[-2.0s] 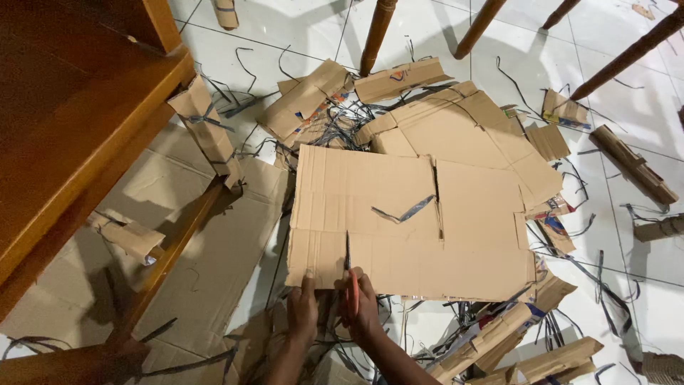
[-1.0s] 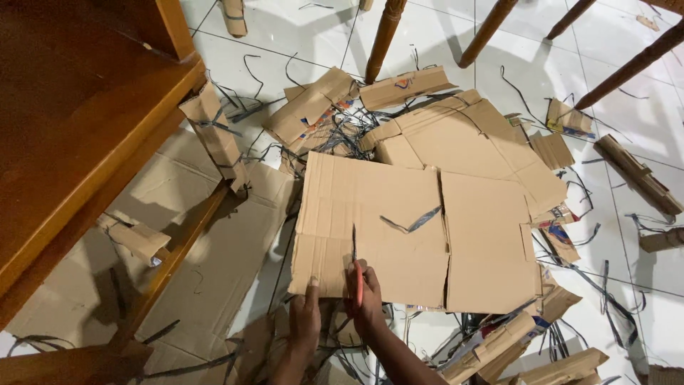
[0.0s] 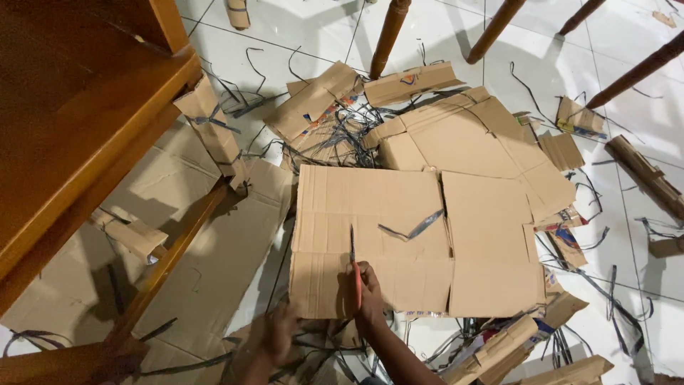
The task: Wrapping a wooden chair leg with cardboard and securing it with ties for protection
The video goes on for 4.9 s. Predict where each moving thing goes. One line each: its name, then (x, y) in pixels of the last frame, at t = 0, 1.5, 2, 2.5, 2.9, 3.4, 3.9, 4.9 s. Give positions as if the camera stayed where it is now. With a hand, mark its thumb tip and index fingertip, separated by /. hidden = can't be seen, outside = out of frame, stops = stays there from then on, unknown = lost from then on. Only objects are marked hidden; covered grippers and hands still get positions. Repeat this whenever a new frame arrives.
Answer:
large cardboard sheet: (415, 244) (415, 252) (414, 256) (415, 258) (416, 259) (413, 267) (410, 268) (421, 272)
left hand: (296, 301)/(304, 301) (310, 265)/(310, 274) (311, 268)/(316, 276) (314, 271)/(314, 273) (314, 273)/(321, 273) (309, 232)/(305, 249) (303, 239)/(295, 253) (314, 250)/(299, 266)
right hand: (353, 269)/(354, 278) (351, 277)/(348, 282) (348, 273)/(350, 278) (354, 263)/(357, 267) (353, 258)/(356, 268) (352, 273)/(360, 284) (345, 273)/(352, 284) (350, 255)/(362, 269)

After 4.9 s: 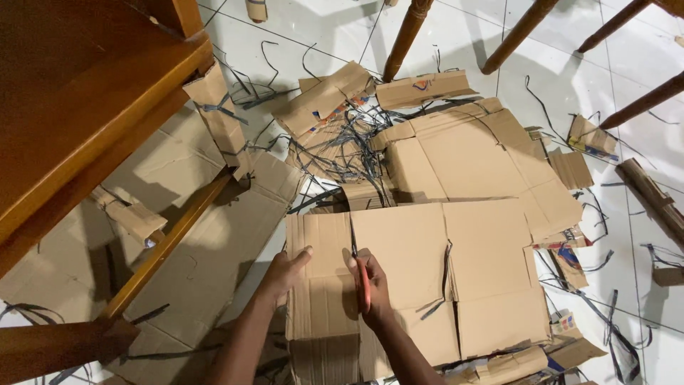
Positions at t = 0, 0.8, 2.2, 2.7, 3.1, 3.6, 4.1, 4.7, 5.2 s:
red-handled scissors: (360, 268) (372, 258) (424, 270) (419, 259) (400, 256) (373, 230) (398, 323) (376, 354) (374, 349)
large cardboard sheet: (419, 283) (448, 285) (460, 280) (458, 279) (452, 256) (434, 260) (427, 240) stops
creased cardboard strip: hidden (318, 291) (384, 295) (382, 286) (369, 252) (311, 215) (307, 211) stops
left hand: (313, 250)/(296, 265) (305, 245)/(287, 256) (360, 276)/(349, 271) (360, 283)/(348, 274) (343, 242)/(336, 238) (345, 289)/(340, 282) (341, 252)/(342, 258) (340, 251)/(327, 246) (337, 252)/(327, 246)
right hand: (349, 259)/(359, 274) (367, 255)/(365, 256) (411, 273)/(424, 266) (405, 260)/(421, 256) (386, 258)/(403, 248) (365, 231)/(372, 225) (396, 327)/(388, 317) (374, 351)/(367, 351) (371, 347)/(366, 348)

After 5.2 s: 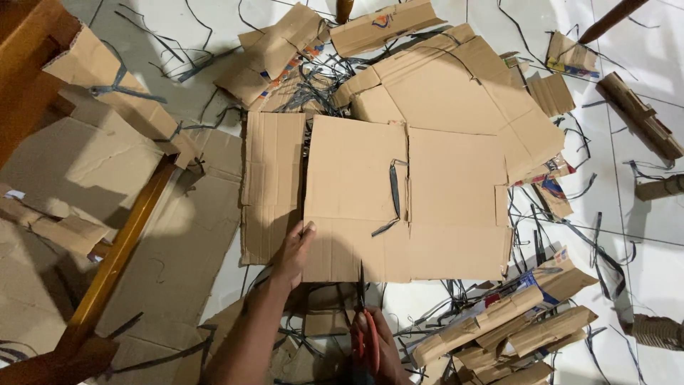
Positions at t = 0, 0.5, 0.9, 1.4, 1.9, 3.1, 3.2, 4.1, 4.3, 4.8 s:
red-handled scissors: (364, 319) (365, 319) (370, 319) (374, 309) (371, 302) (370, 297) (370, 299) (374, 302) (375, 297) (368, 282)
left hand: (312, 227)/(303, 221) (312, 228)/(304, 221) (327, 243)/(301, 245) (328, 249)/(327, 244) (325, 247)/(321, 239) (343, 262)/(346, 267) (342, 261)/(344, 263) (333, 248)/(339, 249) (334, 248)/(337, 245) (340, 252)/(344, 248)
right hand: (361, 317)/(356, 318) (361, 314)/(355, 322) (363, 314)/(361, 323) (367, 301)/(369, 318) (364, 293)/(360, 322) (361, 291)/(363, 303) (364, 289)/(367, 305) (374, 295)/(367, 318) (375, 283)/(368, 300) (361, 271)/(358, 284)

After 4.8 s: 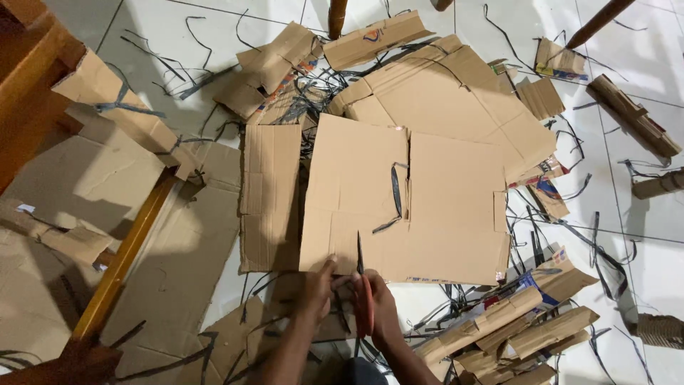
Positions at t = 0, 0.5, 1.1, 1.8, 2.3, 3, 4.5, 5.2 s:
red-handled scissors: (362, 284) (362, 284) (361, 279) (362, 281) (362, 274) (367, 265) (370, 249) (369, 238)
left hand: (336, 257)/(341, 254) (340, 257)/(355, 284) (334, 262)/(338, 264) (334, 268)/(336, 263) (338, 270)/(345, 273) (339, 271)/(343, 276) (337, 286)/(331, 276) (335, 288)/(330, 278)
right hand: (355, 274)/(353, 288) (354, 281)/(360, 267) (355, 272)/(351, 272) (359, 273)/(355, 284) (352, 262)/(354, 275) (356, 252)/(355, 268) (357, 227)/(356, 251) (357, 216)/(362, 241)

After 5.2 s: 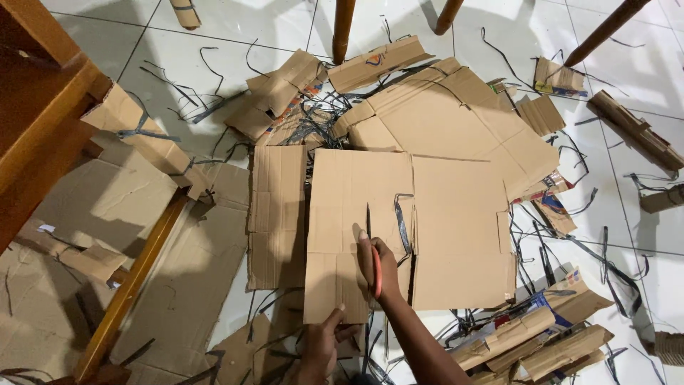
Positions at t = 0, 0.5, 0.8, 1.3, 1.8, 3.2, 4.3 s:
red-handled scissors: (374, 253) (377, 247) (379, 239) (377, 230) (380, 220) (384, 196) (413, 233)
large cardboard sheet: (410, 233) (411, 237) (411, 238) (410, 238) (412, 238) (421, 235) (447, 248)
smooth cardboard strip: hidden hidden hidden hidden hidden (344, 251) (315, 245)
left hand: (341, 304)/(336, 294) (345, 312)/(336, 300) (346, 314)/(336, 304) (348, 314)/(351, 315) (347, 321)/(340, 313) (348, 321)/(340, 312) (323, 311)/(306, 302)
right hand: (362, 232)/(367, 256) (366, 227)/(373, 250) (365, 219)/(373, 244) (363, 212)/(368, 236) (365, 200)/(373, 228) (369, 177)/(379, 203) (401, 213)/(385, 247)

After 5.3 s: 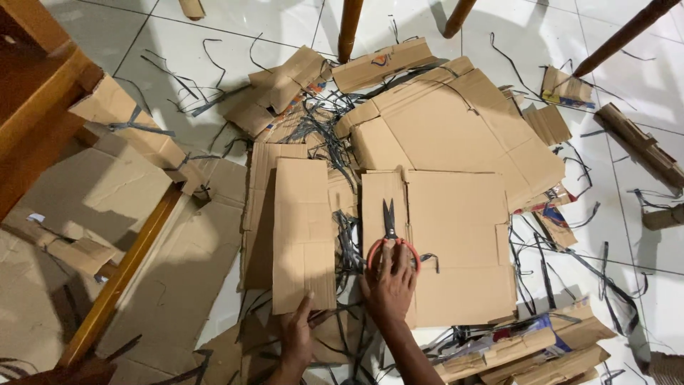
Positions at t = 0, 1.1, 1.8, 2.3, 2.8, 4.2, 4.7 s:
red-handled scissors: (391, 240) (414, 263) stops
smooth cardboard strip: (303, 235) (292, 206) outside outside outside outside outside
left hand: (311, 291)/(314, 292) (222, 331)/(228, 325) outside outside outside outside outside
right hand: (361, 275)/(387, 243) (318, 237)/(313, 227) outside/(88, 379) (57, 384)/(84, 367) (70, 346)/(84, 332) outside outside

